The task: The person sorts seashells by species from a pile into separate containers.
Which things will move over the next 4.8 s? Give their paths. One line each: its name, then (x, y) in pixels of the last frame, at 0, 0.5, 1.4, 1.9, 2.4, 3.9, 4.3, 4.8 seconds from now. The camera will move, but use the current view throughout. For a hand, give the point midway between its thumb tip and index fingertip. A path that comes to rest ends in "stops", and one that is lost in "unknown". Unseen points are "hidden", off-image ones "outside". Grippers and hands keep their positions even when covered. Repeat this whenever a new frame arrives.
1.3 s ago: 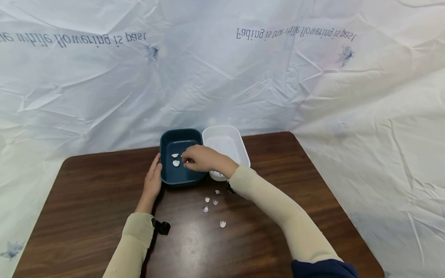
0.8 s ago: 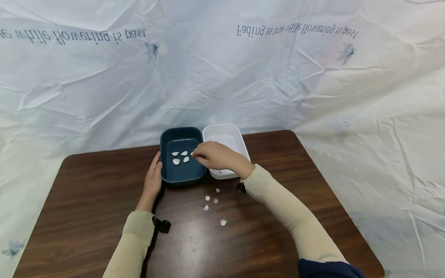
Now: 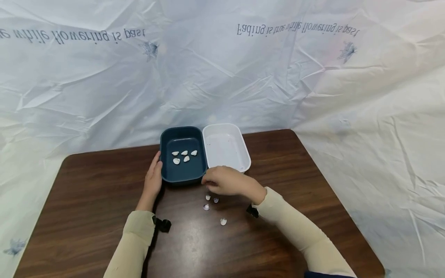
right hand: (205, 187) (206, 208) (207, 215) (205, 212) (202, 202) (212, 151) (211, 147) (216, 148)

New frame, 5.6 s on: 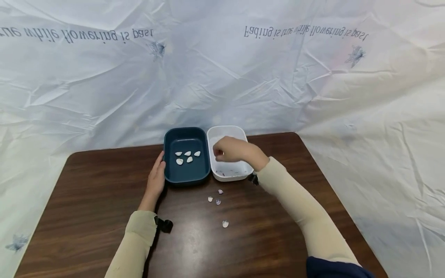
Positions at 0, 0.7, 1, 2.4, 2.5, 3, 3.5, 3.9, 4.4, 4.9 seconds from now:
white ribbed seashell: (225, 224) (225, 224) (225, 224) hidden hidden hidden (229, 160) hidden hidden hidden
right hand: (218, 159) (222, 199) (225, 221) (224, 222) (225, 218) (224, 188) (226, 163) (225, 152) (230, 149) (229, 148)

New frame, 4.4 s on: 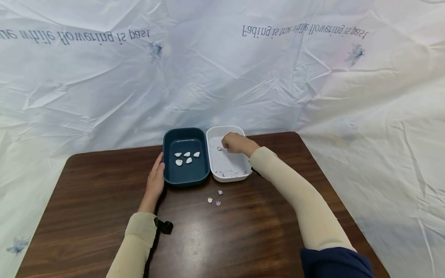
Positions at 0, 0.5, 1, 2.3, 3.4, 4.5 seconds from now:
right hand: (229, 150) (229, 149) (227, 149) (217, 190) (218, 207) (222, 205)

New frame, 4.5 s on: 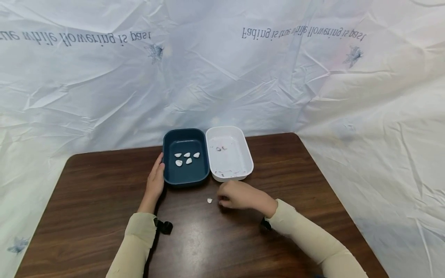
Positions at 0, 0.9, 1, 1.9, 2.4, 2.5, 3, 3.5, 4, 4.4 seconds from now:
right hand: (222, 205) (231, 168) (232, 163) (232, 152) (234, 154) (233, 154) (232, 148) (222, 171) (219, 197) (220, 200)

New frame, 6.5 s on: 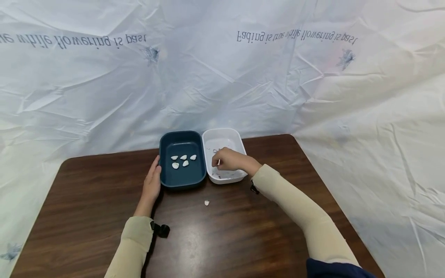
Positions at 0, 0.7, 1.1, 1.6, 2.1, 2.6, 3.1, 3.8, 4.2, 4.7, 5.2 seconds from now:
small white seashell: (207, 202) (207, 202) (207, 202) (207, 202) (207, 202) (206, 202) (206, 202) hidden hidden hidden (221, 174)
right hand: (215, 168) (218, 166) (216, 163) (216, 160) (207, 183) (206, 202) (207, 207) (208, 211) (212, 205) (214, 193) (217, 179)

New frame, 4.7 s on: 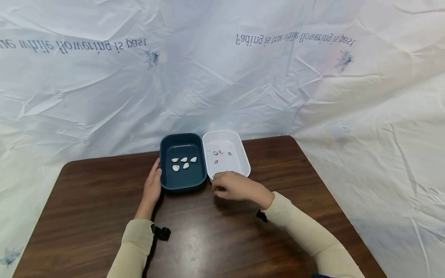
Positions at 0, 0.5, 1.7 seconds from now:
right hand: (215, 195) (217, 181) (225, 163)

